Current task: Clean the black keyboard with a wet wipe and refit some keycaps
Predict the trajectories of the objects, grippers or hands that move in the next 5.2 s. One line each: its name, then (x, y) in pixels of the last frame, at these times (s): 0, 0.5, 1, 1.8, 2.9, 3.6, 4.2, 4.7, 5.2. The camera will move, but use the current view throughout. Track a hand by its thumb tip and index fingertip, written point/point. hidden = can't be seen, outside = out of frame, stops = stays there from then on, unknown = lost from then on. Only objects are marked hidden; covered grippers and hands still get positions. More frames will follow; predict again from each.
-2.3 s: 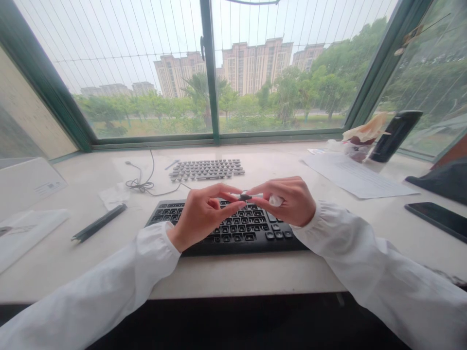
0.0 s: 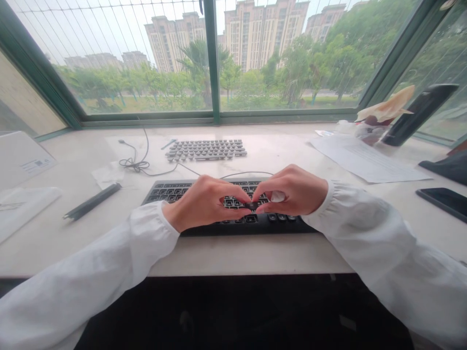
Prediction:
wide black keycap: (252, 206) (254, 215) (253, 217) (254, 216) (254, 214) (251, 216) (251, 216) (252, 217) (256, 217)
crumpled white wet wipe: (277, 196) (276, 202) (275, 204) (274, 205) (270, 198) (269, 198) (268, 199) (269, 200) (273, 204)
left hand: (249, 212)/(249, 205) (249, 223)/(254, 222) (247, 223)/(255, 223) (244, 225)/(250, 224) (242, 224)/(246, 224) (245, 224)/(251, 227) (245, 226)/(251, 230) (245, 226)/(250, 228) (251, 223)/(254, 217)
right hand: (258, 212)/(257, 202) (259, 221)/(256, 215) (259, 222)/(257, 215) (258, 222)/(259, 216) (255, 218)/(255, 212) (253, 217)/(257, 214) (253, 218)/(257, 214) (254, 218)/(256, 213) (260, 223)/(254, 212)

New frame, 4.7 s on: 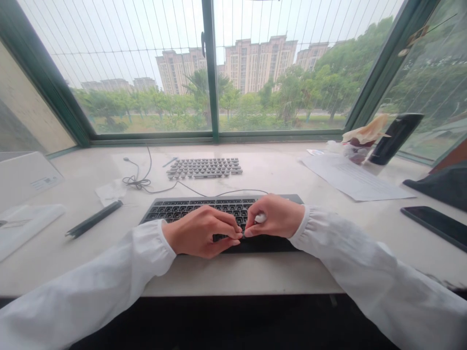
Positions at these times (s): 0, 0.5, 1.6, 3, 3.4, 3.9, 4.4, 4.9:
crumpled white wet wipe: (260, 218) (264, 222) (260, 215) (260, 216) (262, 207) (262, 204) stops
left hand: (237, 243)/(241, 246) (242, 241)/(245, 234) (241, 241)/(245, 238) (237, 243)/(249, 246) (237, 234)/(247, 230) (238, 245)/(248, 241) (236, 244)/(247, 241) (236, 240)/(247, 236)
right hand: (245, 236)/(249, 230) (252, 241)/(247, 230) (246, 235)/(249, 232) (247, 235)/(247, 230) (246, 218)/(246, 216) (246, 212)/(247, 211) stops

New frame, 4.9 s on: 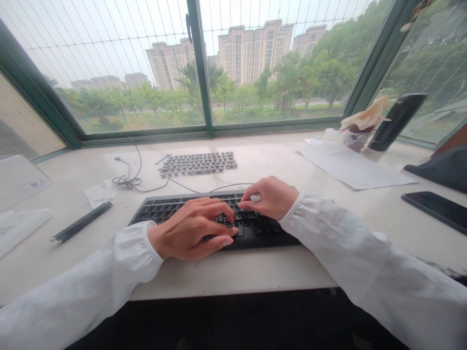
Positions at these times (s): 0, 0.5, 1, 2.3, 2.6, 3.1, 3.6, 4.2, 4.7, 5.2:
small black keycap: hidden hidden hidden (213, 176) (215, 214) (214, 232) (221, 232) stops
crumpled white wet wipe: (255, 197) (258, 188) hidden (271, 173) (257, 187) (259, 193) (256, 197) (253, 201) (252, 206) (247, 218)
left hand: (227, 238)/(240, 233) (225, 230)/(234, 224) (215, 171)/(212, 167) (215, 181)/(213, 176) (212, 225)/(220, 213) (218, 234)/(227, 231) (221, 233)/(231, 230) (220, 240)/(232, 234) (219, 239)/(229, 236) (215, 241)/(219, 243)
right hand: (240, 204)/(242, 204) (246, 193)/(248, 193) (261, 178)/(262, 179) (260, 174)/(260, 175) (242, 189)/(245, 189) (240, 196)/(245, 196) (238, 200)/(242, 200) (235, 203)/(239, 204) (232, 211)/(235, 211) (226, 235)/(227, 230)

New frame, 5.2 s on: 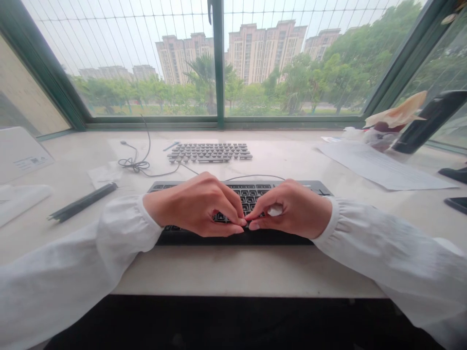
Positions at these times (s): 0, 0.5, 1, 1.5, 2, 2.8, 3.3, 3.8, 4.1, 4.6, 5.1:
black keyboard: (236, 213) (236, 213) (236, 213) (236, 213) (236, 213) (236, 213) (251, 209) (236, 203) (235, 208) stops
small black keycap: (246, 227) (247, 226) (245, 229) (251, 215) stops
crumpled white wet wipe: (275, 210) (274, 212) (271, 217) (279, 196) (279, 205) (271, 210) (277, 193) (283, 178) (286, 170) (287, 167) (288, 166)
left hand: (239, 232)/(242, 235) (241, 230)/(238, 237) (241, 235)/(231, 243) (237, 228)/(246, 229) (241, 231)/(234, 232) (207, 165)/(197, 172) (220, 176)/(223, 169) (219, 170)/(212, 182) (213, 168)/(205, 174) (226, 157)/(224, 157) (235, 153)/(233, 154)
right hand: (250, 227)/(249, 223) (249, 226)/(250, 224) (250, 226)/(250, 228) (255, 197)/(255, 199) (254, 218)/(252, 209) (261, 241)/(260, 211) (315, 244)/(278, 179) (308, 221)/(282, 180) (275, 172)/(274, 175) (286, 166)/(281, 169) (285, 163)/(279, 166)

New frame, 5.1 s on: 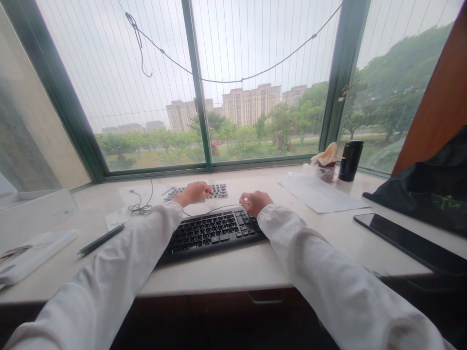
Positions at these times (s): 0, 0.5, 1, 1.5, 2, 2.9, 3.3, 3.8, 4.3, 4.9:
small black keycap: (210, 195) (208, 217) (220, 236) (222, 236) (222, 238) (221, 239) stops
crumpled white wet wipe: (246, 201) (241, 205) (225, 231) (228, 229) (226, 231) stops
left hand: (211, 195)/(211, 195) (206, 223)/(204, 216) (200, 242)/(204, 235) (204, 241)/(208, 234) (202, 237)/(208, 235) (201, 236)/(205, 239) (201, 239)/(206, 240) stops
right hand: (241, 200)/(242, 202) (233, 205)/(234, 206) (207, 236)/(213, 235) (210, 236)/(217, 234) (209, 238)/(215, 234) (207, 238)/(213, 237) (207, 241)/(213, 239) stops

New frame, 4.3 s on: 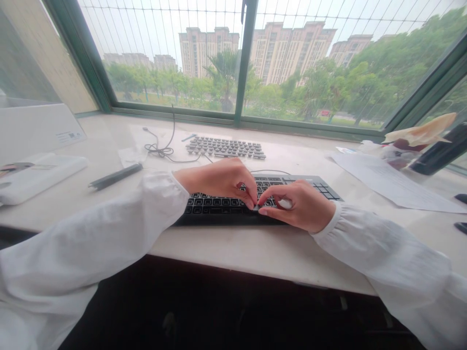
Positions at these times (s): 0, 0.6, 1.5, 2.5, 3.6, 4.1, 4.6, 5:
crumpled white wet wipe: (285, 203) (285, 202) (283, 200) (293, 180) (301, 166) hidden hidden hidden
left hand: (253, 207)/(258, 210) (252, 206)/(258, 211) (257, 215)/(253, 209) (246, 175)/(240, 176) unknown
right hand: (259, 210)/(261, 207) (259, 210)/(259, 207) (259, 210)/(261, 212) (276, 177)/(278, 181) (285, 163)/(285, 165) (230, 156)/(234, 153) (228, 158)/(232, 154) (236, 156)/(239, 154)

